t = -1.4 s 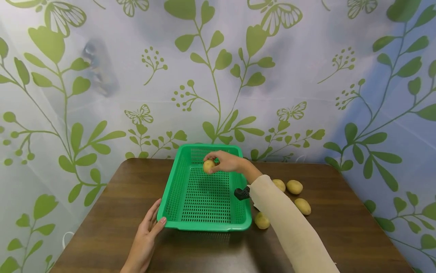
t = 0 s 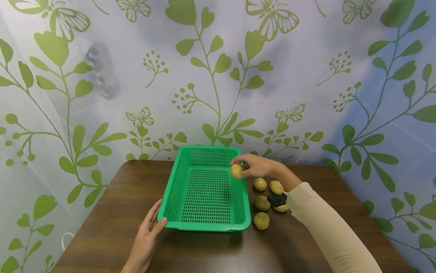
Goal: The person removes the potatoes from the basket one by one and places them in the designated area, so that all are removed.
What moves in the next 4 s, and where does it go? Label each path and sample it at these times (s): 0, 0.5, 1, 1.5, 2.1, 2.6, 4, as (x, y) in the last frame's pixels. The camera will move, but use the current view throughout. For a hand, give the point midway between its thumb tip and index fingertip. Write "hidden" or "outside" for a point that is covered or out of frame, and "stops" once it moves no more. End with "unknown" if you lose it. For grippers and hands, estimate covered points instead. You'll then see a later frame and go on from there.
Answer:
yellow potato: (236, 171) (246, 176) (257, 184) (264, 191) (271, 200) (278, 208) (284, 224)
right hand: (236, 171) (245, 176) (257, 183) (264, 190) (272, 200) (280, 208) (284, 223)

